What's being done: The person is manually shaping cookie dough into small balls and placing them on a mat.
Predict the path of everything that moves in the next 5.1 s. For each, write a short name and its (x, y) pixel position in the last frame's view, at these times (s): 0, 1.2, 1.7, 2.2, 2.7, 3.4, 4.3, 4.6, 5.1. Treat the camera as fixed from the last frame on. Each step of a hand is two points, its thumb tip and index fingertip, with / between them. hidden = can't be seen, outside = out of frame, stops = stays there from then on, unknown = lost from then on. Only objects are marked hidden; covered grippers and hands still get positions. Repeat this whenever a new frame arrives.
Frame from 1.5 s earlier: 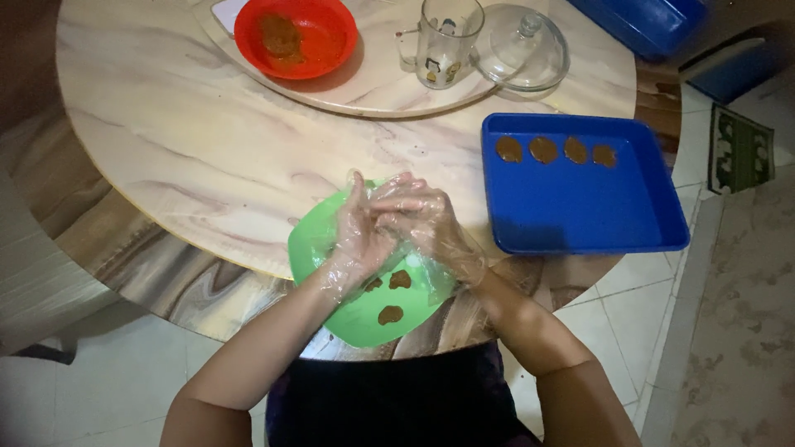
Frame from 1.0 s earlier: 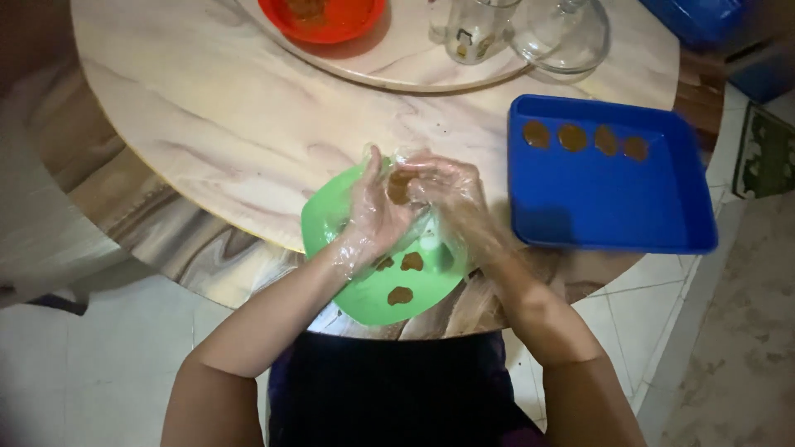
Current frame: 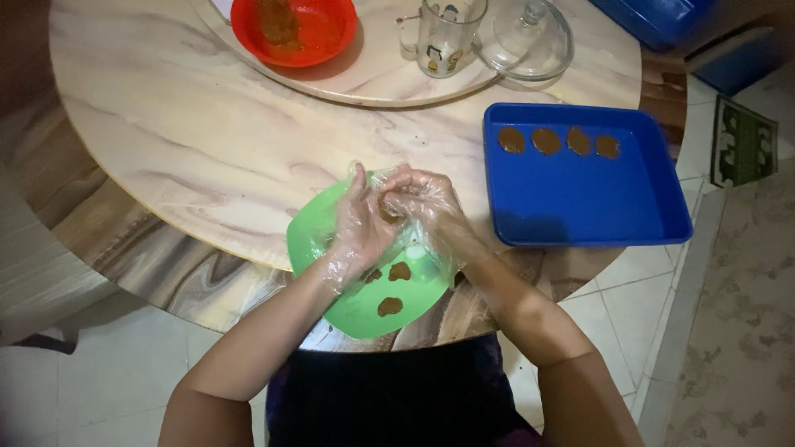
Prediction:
brown cookie dough piece: (389, 205) (386, 201) (379, 204) (377, 214) (380, 190) (383, 200) (385, 184) (380, 198) (398, 198)
left hand: (354, 165)/(404, 169) (354, 160)/(405, 167) (335, 155)/(394, 154) (336, 162)/(388, 163) (343, 163)/(387, 167) (345, 158)/(389, 166) (355, 158)/(397, 165) (344, 153)/(402, 156) (349, 163)/(405, 168)
right hand: (379, 198)/(381, 185) (373, 216)/(373, 188) (368, 214)/(360, 185) (363, 223)/(363, 201) (375, 202)/(374, 168) (379, 188)/(373, 183) (387, 189)/(384, 176) (371, 205)/(365, 177) (380, 201)/(377, 191)

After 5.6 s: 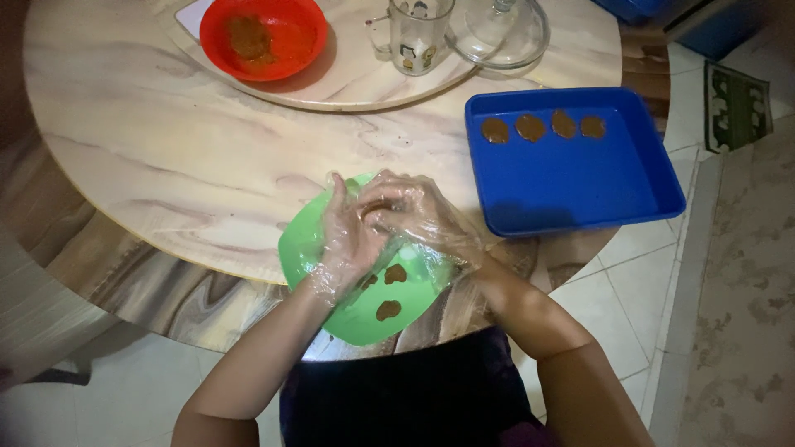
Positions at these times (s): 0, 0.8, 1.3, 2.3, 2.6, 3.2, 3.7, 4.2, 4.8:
brown cookie dough piece: (374, 209) (355, 210) (357, 213) (358, 214) (358, 213) (365, 220) (375, 223) (366, 205) (373, 193)
left hand: (332, 175)/(391, 180) (302, 169)/(365, 147) (303, 171)/(363, 163) (319, 172)/(379, 165) (316, 172)/(384, 176) (318, 178)/(378, 167) (325, 180)/(381, 172) (316, 180)/(374, 175) (319, 173)/(381, 172)
right hand: (363, 218)/(353, 200) (363, 207)/(358, 181) (349, 227)/(354, 188) (371, 208)/(353, 196) (350, 222)/(348, 198) (350, 221)/(344, 203) (351, 227)/(351, 212) (354, 229)/(354, 181) (363, 197)/(362, 186)

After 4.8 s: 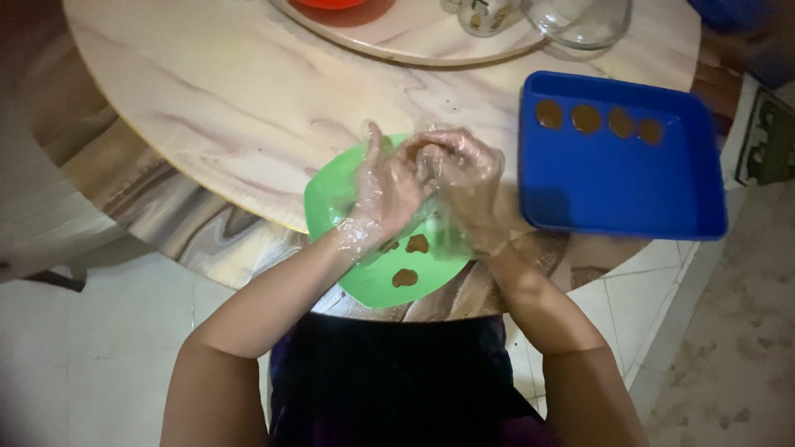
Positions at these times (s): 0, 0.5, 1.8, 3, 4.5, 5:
brown cookie dough piece: (420, 151) hidden (420, 187) (396, 152) (377, 163) (386, 166)
left hand: (367, 117)/(430, 131) (352, 109)/(431, 102) (373, 119)/(432, 136) (329, 105)/(411, 89) (344, 105)/(421, 106) (345, 98)/(427, 91)
right hand: (411, 153)/(411, 141) (395, 176)/(397, 133) (404, 187)/(403, 175) (394, 208)/(393, 134) (382, 200)/(378, 159) (381, 184)/(369, 149)

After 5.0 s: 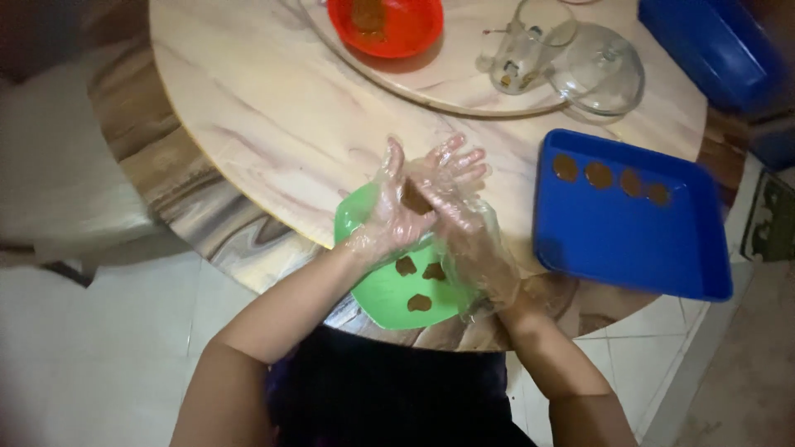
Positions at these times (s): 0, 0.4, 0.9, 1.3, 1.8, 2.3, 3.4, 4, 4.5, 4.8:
brown cookie dough piece: (416, 197) (430, 206) (422, 201) (415, 197) (407, 192) (435, 202) (415, 190) (419, 186) (429, 196) (439, 201)
left hand: (386, 135)/(457, 138) (403, 154)/(457, 175) (388, 142)/(454, 153) (364, 144)/(438, 138) (356, 143)/(431, 134) (399, 148)/(463, 164) (383, 144)/(444, 148) (372, 137)/(449, 133) (385, 142)/(459, 140) (399, 150)/(460, 157)
right hand: (412, 212)/(406, 180) (423, 221)/(428, 190) (414, 237)/(411, 206) (388, 249)/(392, 195) (414, 242)/(416, 184) (424, 213)/(429, 181) (409, 226)/(415, 200) (413, 241)/(424, 191) (426, 217)/(440, 180) (426, 207)/(441, 179)

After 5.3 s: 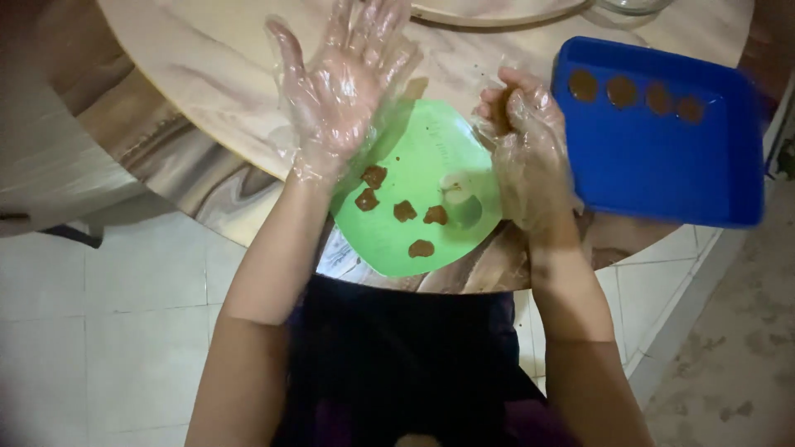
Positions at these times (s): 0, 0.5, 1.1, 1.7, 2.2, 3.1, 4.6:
brown cookie dough piece: (503, 109) (480, 124) (425, 130) (445, 130) (442, 127) (436, 122) (400, 122)
left hand: (271, 25)/outside (333, 41)/(410, 20) (384, 68)/(449, 75) (402, 70)/(474, 88) (358, 48)/(436, 52) (385, 62)/(458, 76) (341, 52)/(421, 53)
right hand: (511, 101)/(502, 80) (495, 100)/(486, 95) (421, 138)/(424, 104) (435, 127)/(445, 106) (406, 104)/(399, 88) (423, 124)/(422, 103) (398, 152)/(388, 112)

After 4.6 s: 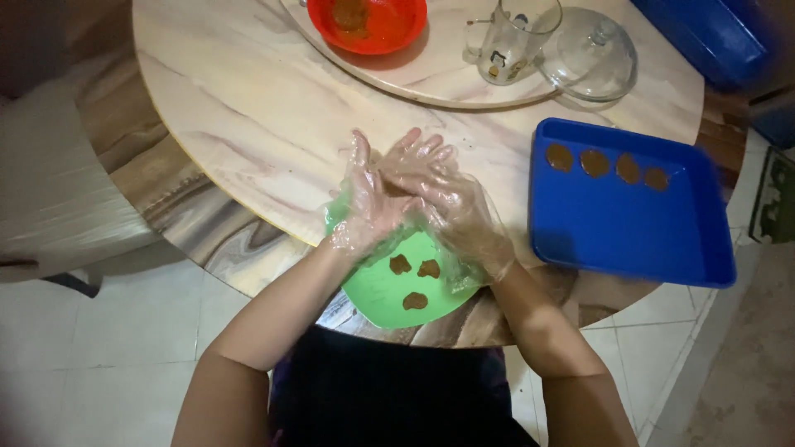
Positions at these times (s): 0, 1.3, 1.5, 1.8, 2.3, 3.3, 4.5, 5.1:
brown cookie dough piece: (395, 187) (392, 183) (391, 182) (400, 192) (412, 206) (416, 206) hidden (386, 196)
left hand: (347, 131)/(415, 132) (368, 134)/(431, 140) (367, 126)/(424, 138) (366, 132)/(444, 126) (373, 137)/(437, 144) (369, 144)/(428, 152) (368, 138)/(430, 147) (350, 131)/(419, 129)
right hand: (393, 212)/(385, 179) (401, 185)/(397, 175) (396, 210)/(393, 175) (393, 214)/(384, 180) (411, 196)/(413, 184) (411, 212)/(409, 198) (414, 196)/(406, 190) (407, 202)/(407, 193)

